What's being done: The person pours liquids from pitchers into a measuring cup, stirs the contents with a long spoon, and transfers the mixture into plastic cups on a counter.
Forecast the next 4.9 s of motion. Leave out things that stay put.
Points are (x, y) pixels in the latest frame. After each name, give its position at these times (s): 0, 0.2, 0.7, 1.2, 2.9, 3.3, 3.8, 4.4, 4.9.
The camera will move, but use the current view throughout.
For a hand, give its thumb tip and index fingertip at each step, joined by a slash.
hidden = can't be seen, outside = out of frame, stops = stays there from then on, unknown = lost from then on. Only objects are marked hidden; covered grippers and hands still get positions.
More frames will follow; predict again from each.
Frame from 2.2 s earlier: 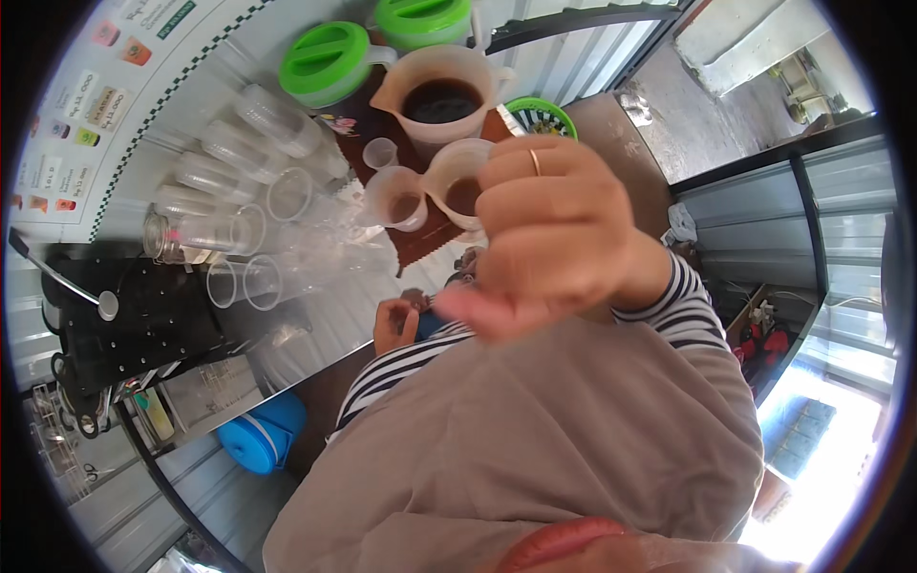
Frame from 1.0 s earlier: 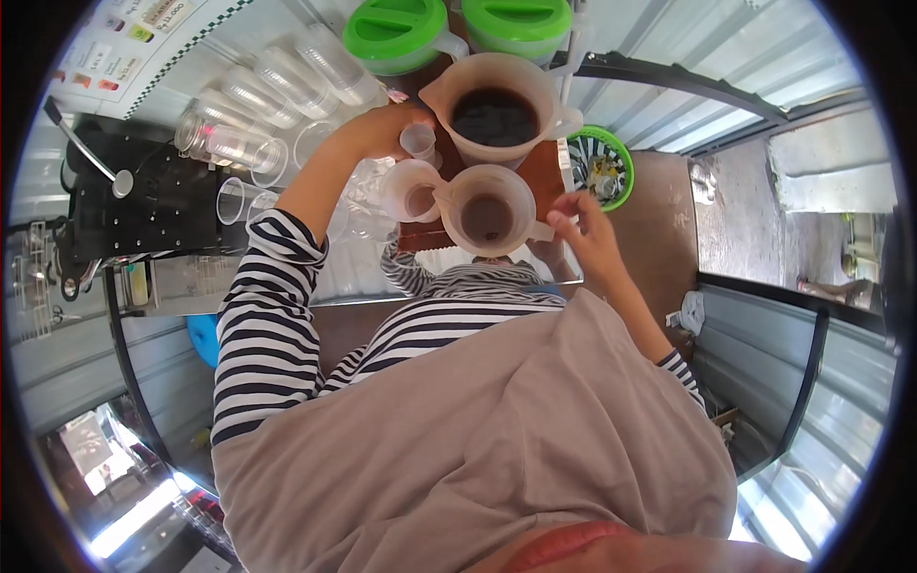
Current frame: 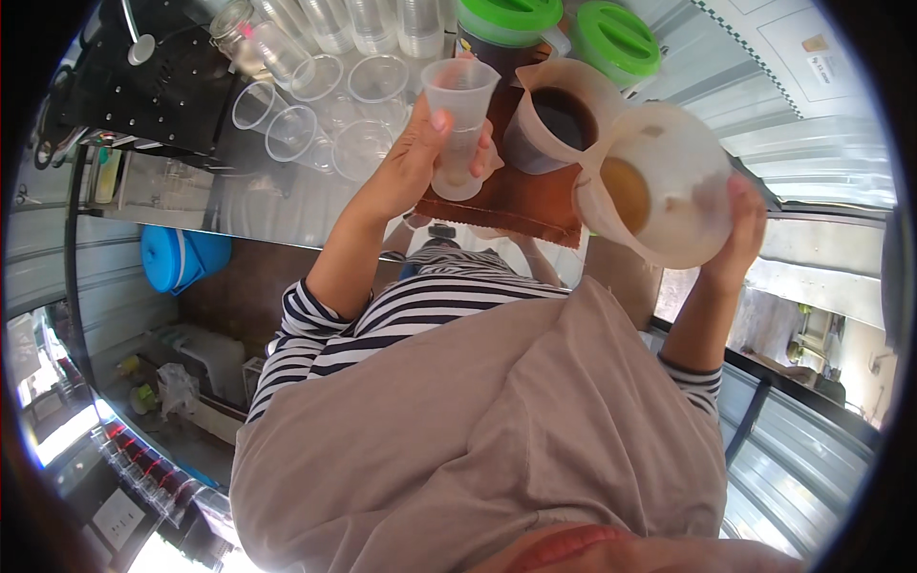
tall clear measuring cup: (458, 122) (494, 135) (522, 97) (525, 88) (506, 89) (503, 90) (466, 74) (221, 131) (225, 123)
medium translucent pitcher of amber liquid: (658, 186) (678, 150) (679, 58) (676, 35) (682, 25) (669, 29) (660, 57) (688, 93) (689, 99)
left hand: (457, 120)/(465, 69) (501, 175)/(485, 104) (517, 148)/(510, 94) (513, 136)/(504, 83) (502, 139)/(491, 85) (501, 137)/(490, 81) (465, 124)/(443, 67) (224, 155)/(209, 137) (215, 145)/(210, 122)
right hand: (729, 184)/(707, 172) (768, 106)/(749, 112) outside outside unknown

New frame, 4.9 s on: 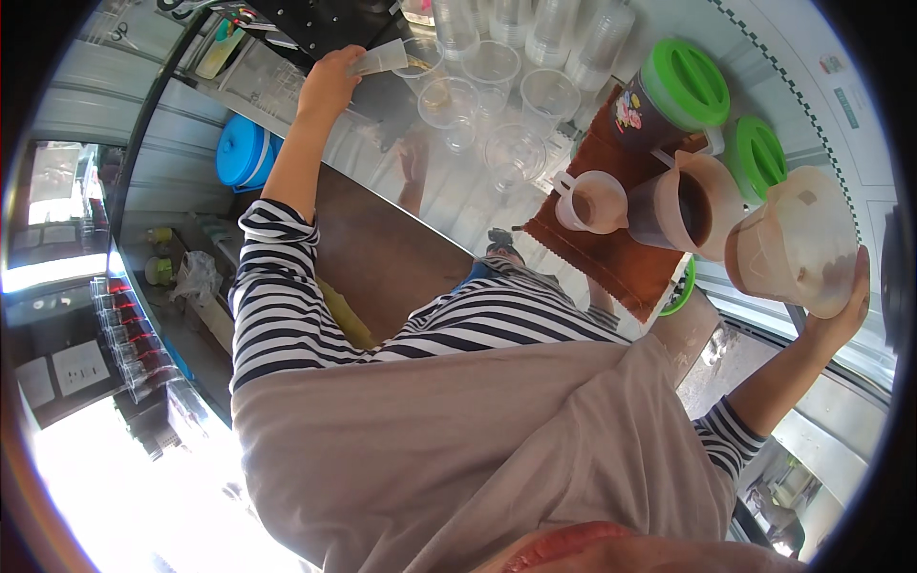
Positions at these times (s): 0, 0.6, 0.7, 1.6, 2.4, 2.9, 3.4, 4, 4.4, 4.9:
tall clear measuring cup: (378, 59) (399, 50) (386, 45) (649, 154) (642, 154) (642, 157) (641, 151) (409, 94) (416, 99) (438, 97)
medium translucent pitcher of amber liquid: (795, 244) (793, 247) (797, 243) (782, 163) (795, 147) (798, 150) (796, 156) (782, 176) (792, 193) (794, 205)
left hand: (357, 75)/(362, 50) (365, 55)/(377, 36) (362, 63)/(363, 37) (618, 189)/(629, 140) (617, 195)/(624, 139) (618, 197)/(625, 140) (614, 192)/(620, 137) (394, 116)/(391, 86) (376, 115)/(385, 88) (401, 87)/(425, 75)

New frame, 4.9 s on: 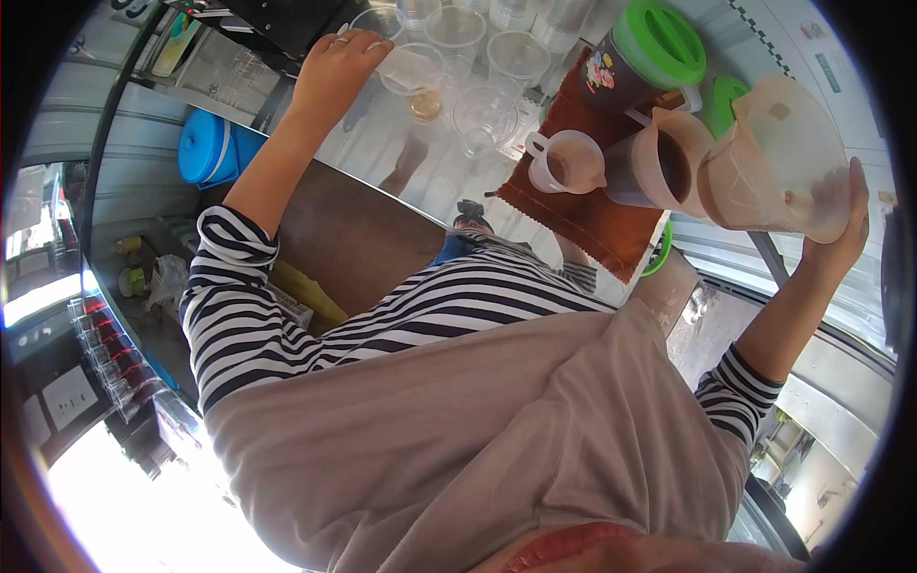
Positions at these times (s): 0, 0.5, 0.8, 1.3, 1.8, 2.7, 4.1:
tall clear measuring cup: (401, 64) (368, 46) (542, 86) (600, 119) (603, 120) (607, 114) (406, 21)
medium translucent pitcher of amber liquid: (777, 162) (784, 151) (782, 118) (732, 104) (737, 101) (743, 95) (775, 232)
left hand: (362, 57)/(387, 43) (369, 73)/(357, 46) (525, 127)/(522, 79) (579, 155)/(581, 106) (583, 156)/(585, 105) (586, 151)/(590, 102) (380, 36)/(388, 9)
right hand: (818, 177)/(843, 153) (838, 166)/(853, 138) unknown

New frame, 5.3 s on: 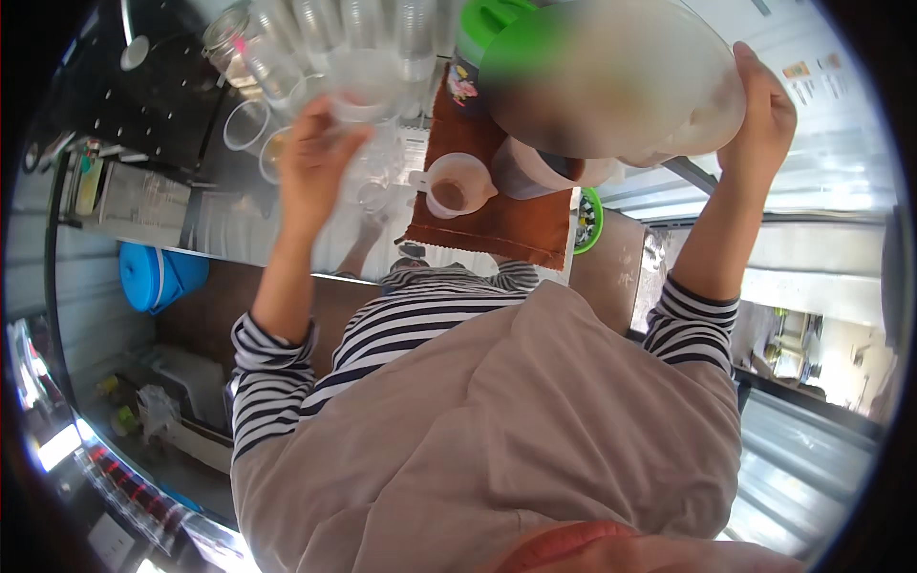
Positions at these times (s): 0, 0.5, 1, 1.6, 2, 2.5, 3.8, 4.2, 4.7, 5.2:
tall clear measuring cup: (358, 92) (452, 134) (478, 130) (479, 129) (481, 129) (484, 127) (328, 95) (350, 96) (339, 88) (306, 75)
medium translucent pitcher of amber liquid: (652, 83) (562, 68) (587, 61) (582, 62) (585, 62) (605, 59) (697, 136) (691, 134) (686, 137) (664, 190)
left hand: (367, 135)/(350, 98) (474, 173)/(464, 124) (474, 172)/(463, 123) (474, 172)/(466, 121) (476, 172)/(467, 120) (478, 168)/(470, 120) (304, 113)/(309, 83) (319, 90)/(338, 71) (310, 101)/(316, 75) (316, 105)/(296, 77)
right hand: (745, 51)/(724, 53) outside/(717, 16) outside/(724, 17) outside/(716, 12) outside/(721, 9) outside/(689, 5) (777, 135)/(764, 131) (765, 125)/(751, 123) (762, 124)/(743, 126) (731, 182)/(739, 167)

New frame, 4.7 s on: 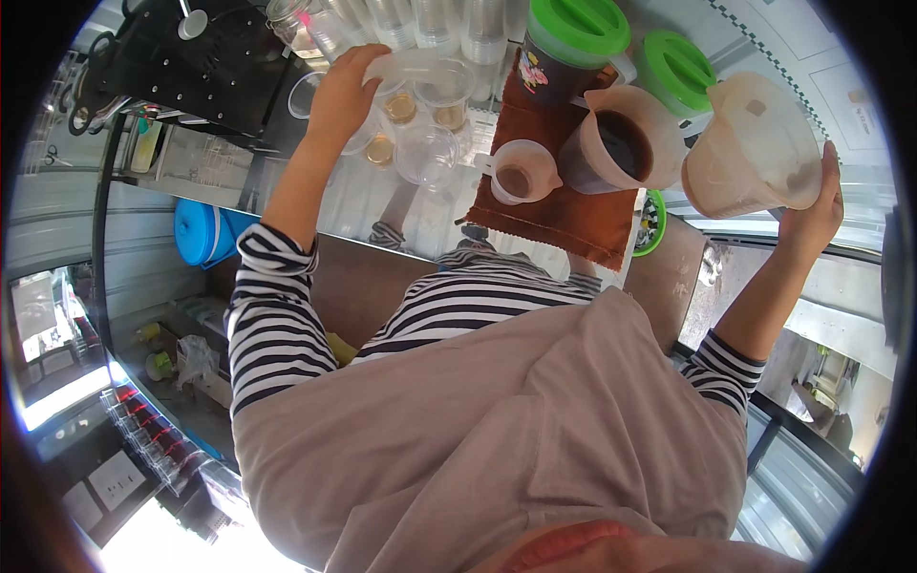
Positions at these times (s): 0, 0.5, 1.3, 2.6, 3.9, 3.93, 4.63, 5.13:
tall clear measuring cup: (407, 66) (373, 51) (533, 83) (594, 125) (642, 113) (644, 118) (537, 105) (467, 95)
medium translucent pitcher of amber liquid: (754, 150) (727, 203) (603, 226) (634, 230) stops
left hand: (378, 77)/(384, 51) (383, 81)/(363, 52) (538, 131)/(546, 86) (586, 180)/(615, 115) (641, 157)/(643, 107) (645, 152)/(648, 103) (540, 151)/(554, 95) (471, 134)/(480, 87)
right hand: (827, 147)/(809, 146) (794, 204)/(802, 189) (650, 230)/(642, 234) (670, 188)/(668, 104) (726, 168)/(694, 96) (739, 155)/(715, 107) (654, 229)/(643, 204) (493, 301)/(475, 292)

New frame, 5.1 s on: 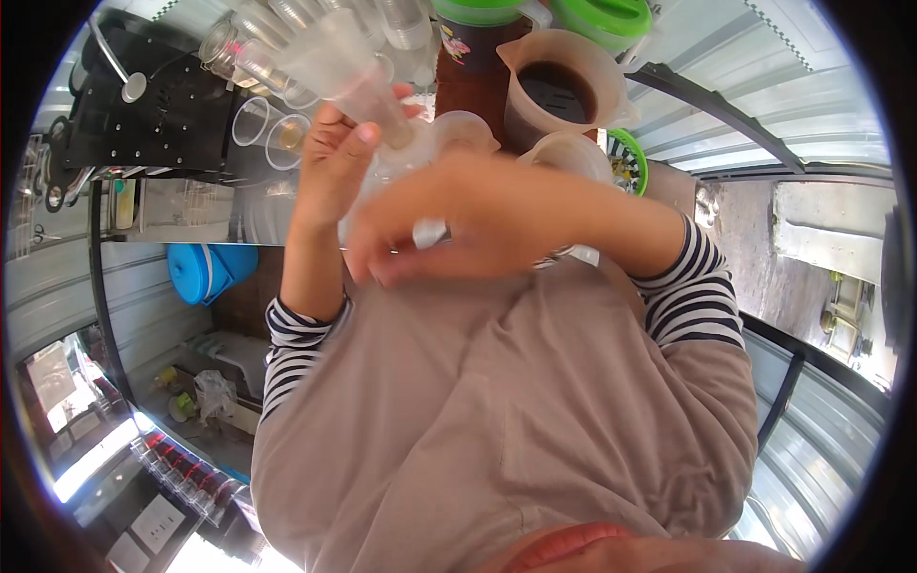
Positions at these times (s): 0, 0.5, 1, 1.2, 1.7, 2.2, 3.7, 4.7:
tall clear measuring cup: (358, 86) (316, 99) (455, 126) (461, 125) (489, 119) (488, 119) (496, 115) (367, 123)
medium translucent pitcher of amber liquid: (567, 155) (567, 155) (569, 179) (623, 171) (555, 64) (522, 51) (519, 45) (690, 74)
left hand: (368, 121)/(374, 74) (338, 132)/(337, 89) (465, 165)/(452, 119) (464, 166)/(454, 119) (478, 160)/(472, 112) (480, 162)/(473, 112) (488, 161)/(479, 109) (375, 167)/(353, 129)
right hand: (404, 278)/(383, 272) (601, 125)/(600, 118) (615, 177)/(610, 185) (699, 136)/(689, 150) outside outside outside (773, 57)/(784, 32)

